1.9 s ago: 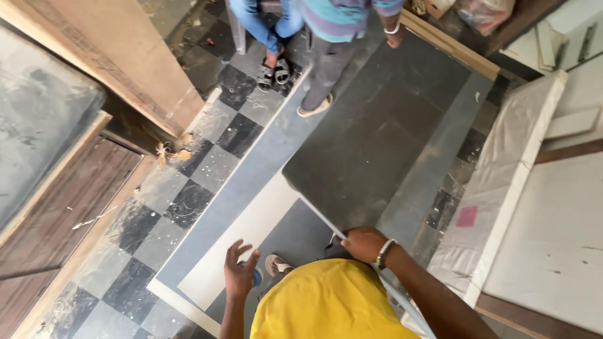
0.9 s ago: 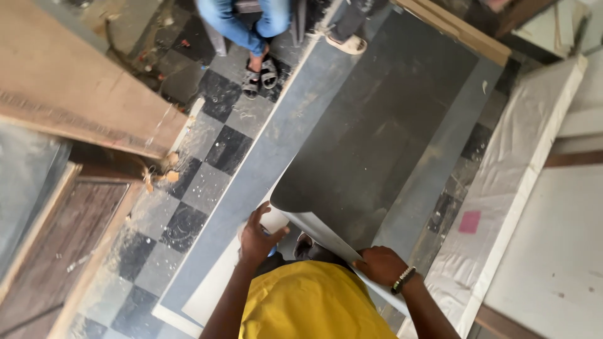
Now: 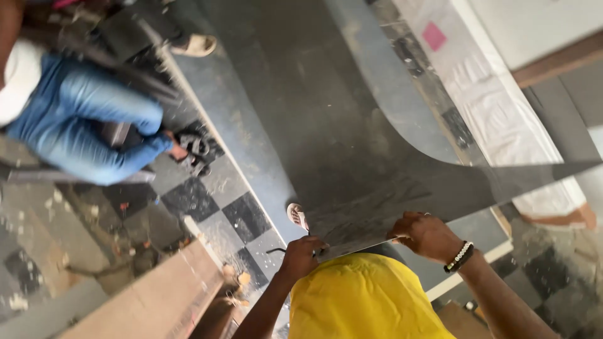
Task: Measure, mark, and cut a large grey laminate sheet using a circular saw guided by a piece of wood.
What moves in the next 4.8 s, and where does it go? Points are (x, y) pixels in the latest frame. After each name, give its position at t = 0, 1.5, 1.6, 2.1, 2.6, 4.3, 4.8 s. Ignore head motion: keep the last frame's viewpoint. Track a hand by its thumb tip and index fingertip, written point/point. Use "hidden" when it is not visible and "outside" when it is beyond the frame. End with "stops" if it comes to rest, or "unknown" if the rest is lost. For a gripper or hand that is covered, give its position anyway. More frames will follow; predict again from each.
large grey laminate sheet: (330, 132) outside outside outside outside outside outside
left hand: (314, 258)/(326, 246) outside outside/(348, 335) outside outside unknown
right hand: (394, 242)/(386, 236) outside outside outside outside outside outside

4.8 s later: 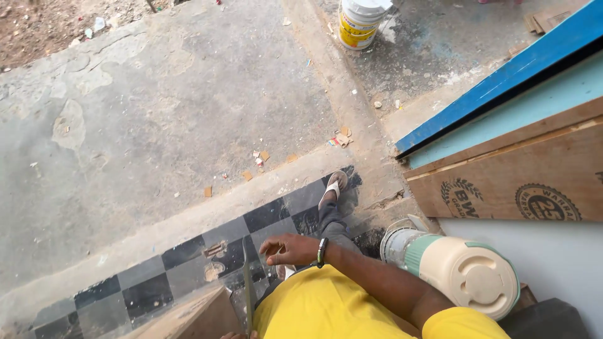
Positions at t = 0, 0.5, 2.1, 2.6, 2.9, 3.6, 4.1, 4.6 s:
large grey laminate sheet: (289, 279) (298, 149) outside outside outside outside outside outside
right hand: (269, 262)/(263, 252) (332, 109)/(324, 98) outside outside outside outside outside outside

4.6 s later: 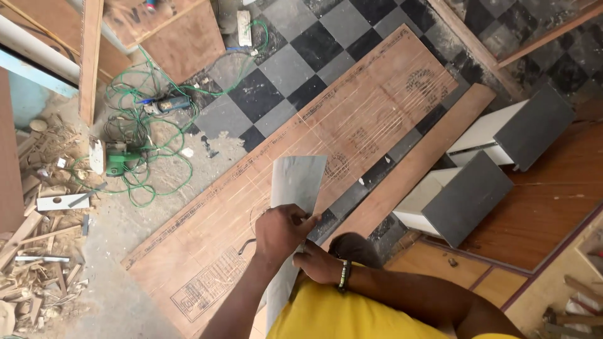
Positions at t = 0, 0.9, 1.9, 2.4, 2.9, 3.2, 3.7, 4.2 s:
large grey laminate sheet: (294, 193) (355, 70) (371, 12) (388, 59) (390, 90) (390, 98) (386, 103) (381, 96)
blue tape measure: hidden (306, 178) (418, 57) (454, 86) (444, 72) (437, 71) (475, 43) hidden
left hand: (317, 220)/(302, 222) (294, 145)/(296, 162) (401, 32)/(415, 56) (424, 77)/(433, 89) (424, 70)/(433, 76) (422, 67)/(426, 77) (458, 39)/(454, 47) outside
right hand: (299, 266)/(294, 258) (388, 60)/(375, 63) outside outside outside outside (441, 18)/(437, 14) (430, 47)/(426, 49)

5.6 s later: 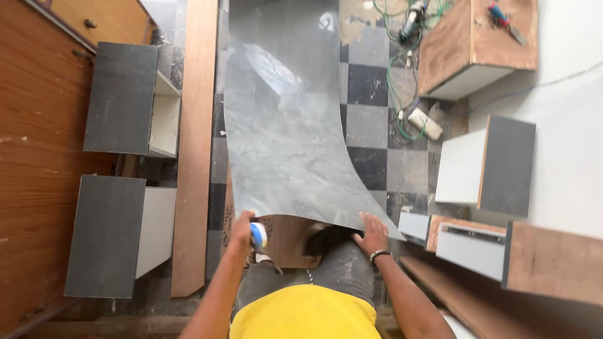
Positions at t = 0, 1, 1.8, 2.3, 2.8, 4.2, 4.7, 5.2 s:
large grey laminate sheet: (285, 104) (298, 151) (290, 156) (300, 138) (305, 141) hidden (301, 102) (250, 139)
blue tape measure: (257, 235) (362, 277) (323, 311) (325, 306) (327, 319) hidden hidden (432, 26)
left hand: (250, 214)/(256, 221) (349, 255)/(343, 259) (302, 293)/(308, 304) (302, 287)/(305, 296) (303, 300)/(306, 309) unknown
right hand: (355, 237)/(362, 215) (309, 259)/(302, 259) (296, 276)/(287, 271) (395, 164)/(393, 162) (424, 148)/(423, 145) (423, 138)/(419, 134) (423, 88)/(419, 89) (454, 7)/(436, 23)

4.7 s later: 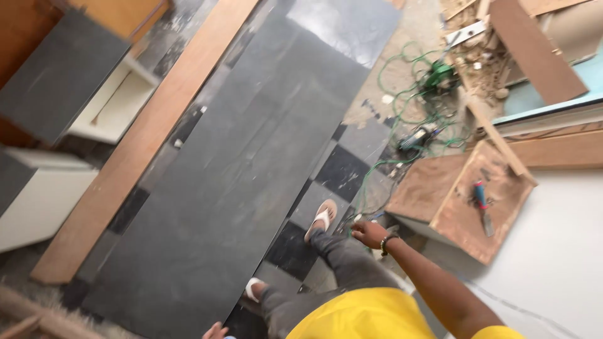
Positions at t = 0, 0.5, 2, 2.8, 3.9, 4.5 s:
large grey laminate sheet: (245, 165) outside stops
blue tape measure: hidden (381, 188) outside outside outside outside
left hand: (228, 321)/(230, 319) (383, 161)/(386, 161) outside outside outside outside
right hand: (352, 234)/(351, 228) (413, 183)/(394, 183) outside outside outside outside

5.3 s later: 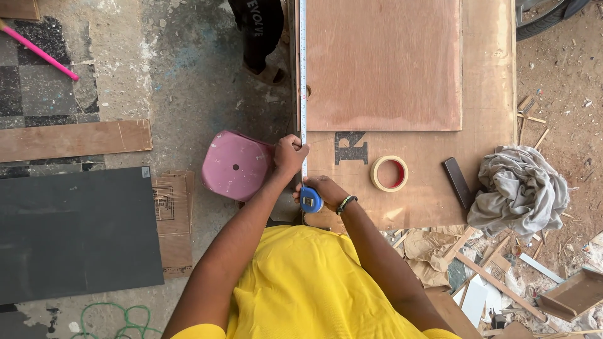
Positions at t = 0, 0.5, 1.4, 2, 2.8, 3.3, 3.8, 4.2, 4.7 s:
blue tape measure: (310, 199) (311, 198) (409, 186) (452, 195) (456, 198) (457, 198) (417, 189) (283, 242) outside
left hand: (308, 145)/(301, 149) (308, 147)/(301, 149) (341, 172)/(338, 162) (340, 171)/(336, 163) (451, 149)/(441, 156) (447, 152)/(439, 158) (436, 154)/(435, 158) (276, 220)/(277, 220) (172, 337)/(181, 337)
right hand: (306, 178)/(298, 188) (306, 178)/(298, 189) (408, 166)/(400, 175) (452, 175)/(443, 184) (449, 177)/(442, 190) (450, 176)/(443, 189) (424, 169)/(413, 173) (292, 225)/(284, 226) (167, 229)/(170, 229)

